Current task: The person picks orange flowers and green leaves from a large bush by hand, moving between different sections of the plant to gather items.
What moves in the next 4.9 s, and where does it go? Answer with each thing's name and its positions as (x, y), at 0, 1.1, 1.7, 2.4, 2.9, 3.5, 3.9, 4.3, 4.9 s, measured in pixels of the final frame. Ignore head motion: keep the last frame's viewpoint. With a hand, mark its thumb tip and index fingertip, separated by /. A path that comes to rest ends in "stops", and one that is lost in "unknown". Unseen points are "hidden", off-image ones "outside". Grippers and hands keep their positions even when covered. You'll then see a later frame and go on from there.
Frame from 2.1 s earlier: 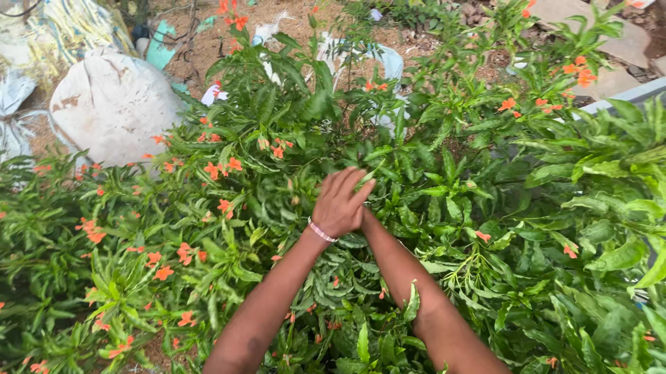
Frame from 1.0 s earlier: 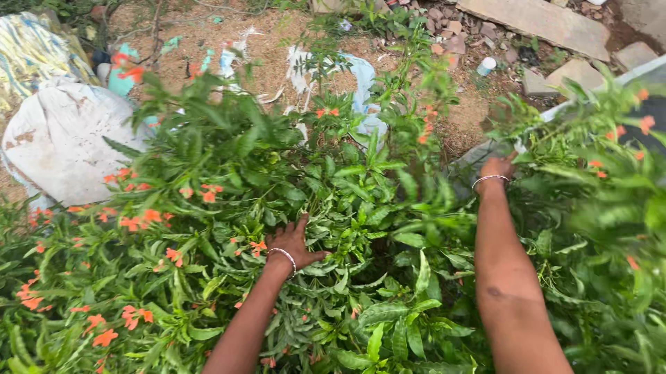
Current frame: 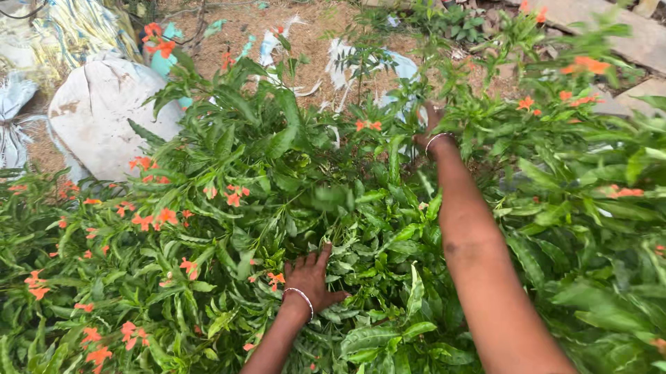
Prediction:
left hand: (345, 299)/(326, 241) (359, 200)/(352, 174) (439, 267)/(429, 257) (464, 242)/(453, 231) (483, 254)/(479, 248) (474, 249)/(470, 233) (479, 242)/(493, 225) (472, 239)/(481, 233) (465, 250)/(468, 215)
right hand: (414, 135)/(427, 101) (480, 220)/(464, 213) (570, 257)/(554, 252) (565, 263)/(549, 254) (561, 267)/(551, 258) (553, 267)/(543, 259) (527, 262)/(513, 256) (532, 259)/(510, 253) (471, 242)/(469, 239)

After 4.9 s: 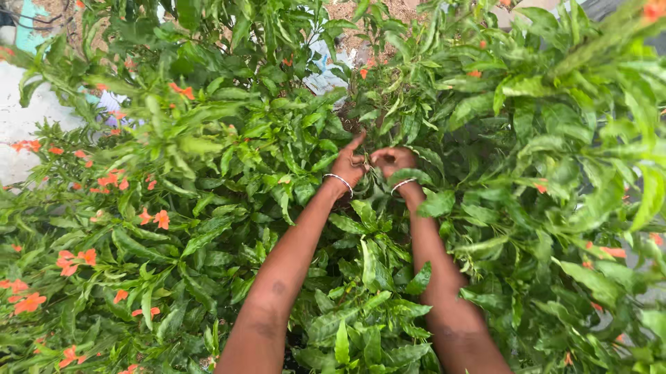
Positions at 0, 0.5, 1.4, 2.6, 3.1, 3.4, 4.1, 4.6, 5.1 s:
left hand: (370, 167)/(367, 135) (363, 177)/(356, 129) (316, 144)/(298, 109) (107, 255)/(99, 239) (112, 270)/(103, 251) (95, 280)/(88, 262) (124, 233)/(114, 220) (72, 226)/(69, 202) (98, 204)/(99, 189)
right hand: (377, 160)/(375, 158) (369, 166)/(372, 168) (358, 153)/(357, 146) (52, 195)/(24, 190) (264, 117)/(261, 115) (348, 101)/(348, 103) (263, 112)/(271, 92) (92, 94)/(62, 25) (128, 47)/(124, 37)

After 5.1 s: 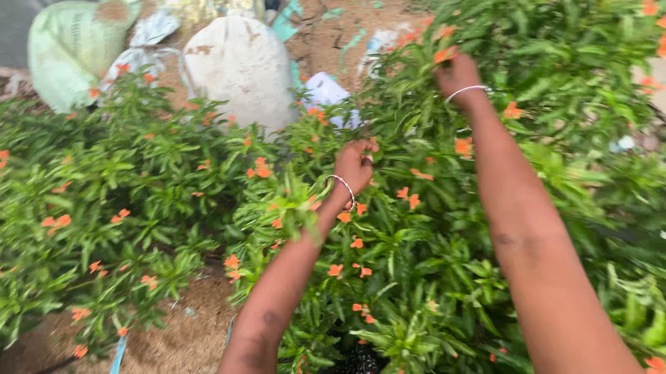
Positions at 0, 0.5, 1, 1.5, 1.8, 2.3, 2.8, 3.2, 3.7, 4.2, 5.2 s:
leafy branch with orange flowers: (439, 64) (493, 87) (534, 88) (524, 94) (525, 97) (540, 93) (538, 103) (518, 108) (447, 101) (396, 109) (445, 92)
left hand: (364, 159)/(373, 150) (448, 131)/(450, 128) (460, 135)/(451, 130) (435, 130)/(436, 130) (443, 120)/(445, 127) (491, 110)/(493, 97) (460, 112)/(464, 105) (442, 109)/(441, 109) (450, 127)/(444, 89) (403, 109)/(395, 99) (457, 106)/(444, 93)
right hand: (438, 70)/(439, 62) (503, 79)/(505, 73) (552, 74)/(552, 66) (549, 87)/(550, 87) (553, 90)/(552, 85) (563, 92)/(560, 88) (567, 104)/(562, 97) (537, 113)/(537, 108) (444, 113)/(447, 108) (437, 141)/(437, 133) (476, 176)/(481, 178)

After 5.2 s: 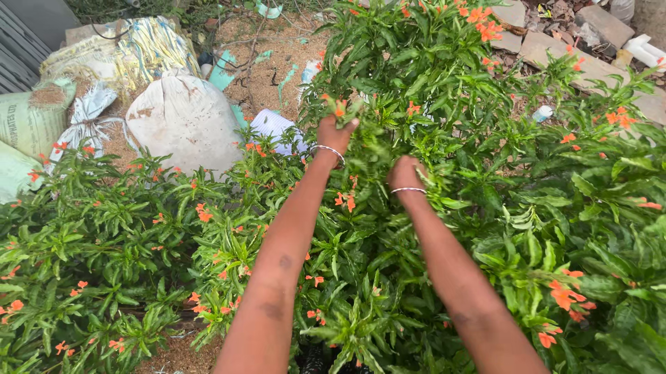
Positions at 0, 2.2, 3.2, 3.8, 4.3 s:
left hand: (358, 123)/(346, 114) (436, 197)/(438, 173) (433, 210)/(457, 192) (446, 239)/(472, 217) (644, 265)/outside
right hand: (397, 175)/(402, 176) outside outside (476, 296)/(538, 261) (431, 230)/(475, 199)

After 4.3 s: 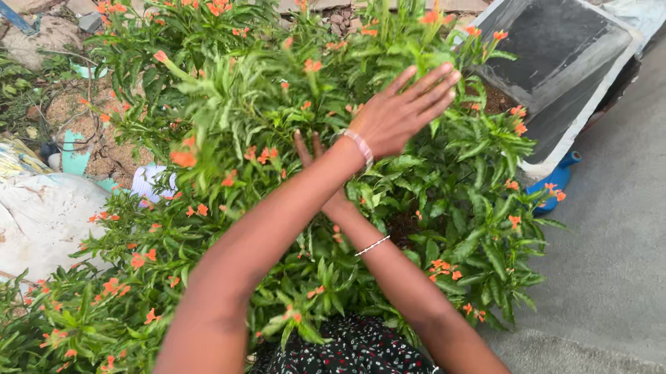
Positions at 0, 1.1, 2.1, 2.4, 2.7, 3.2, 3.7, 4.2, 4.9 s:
left hand: (409, 115)/(454, 92) (344, 109)/(350, 104) (334, 121)/(345, 111) (318, 131)/(326, 119) (324, 129)/(345, 107) (302, 181)/(315, 133) (301, 196)/(310, 159) (297, 205)/(310, 171) (295, 202)/(310, 173)
right hand: (290, 182)/(302, 138) (392, 136)/(389, 137) (404, 141)/(409, 141) (537, 131)/(539, 127) (487, 99)/(484, 81) (307, 176)/(312, 148) (393, 133)/(385, 128) (392, 161)/(398, 163) (374, 174)/(372, 161)

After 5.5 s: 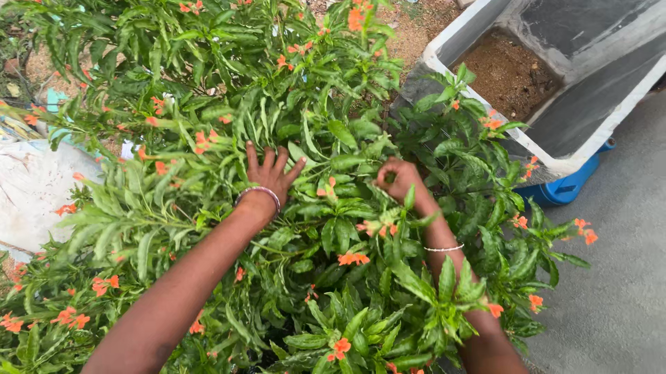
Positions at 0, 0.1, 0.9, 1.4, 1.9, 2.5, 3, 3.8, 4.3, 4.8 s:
left hand: (286, 192)/(303, 157) (286, 194)/(303, 158) (280, 192)/(300, 161) (280, 196)/(301, 166) (281, 196)/(302, 168) (277, 194)/(299, 164) (278, 187)/(301, 132) (286, 191)/(265, 146) (290, 198)/(274, 158) (292, 211)/(274, 177)
right hand: (376, 184)/(382, 182) (387, 194)/(393, 192) (369, 184)/(370, 176) (403, 190)/(407, 194) (368, 164)/(364, 155) (392, 91)/(407, 88) (291, 94)/(275, 70) (300, 129)/(296, 125) (300, 108)/(295, 99) (301, 83)/(311, 86)

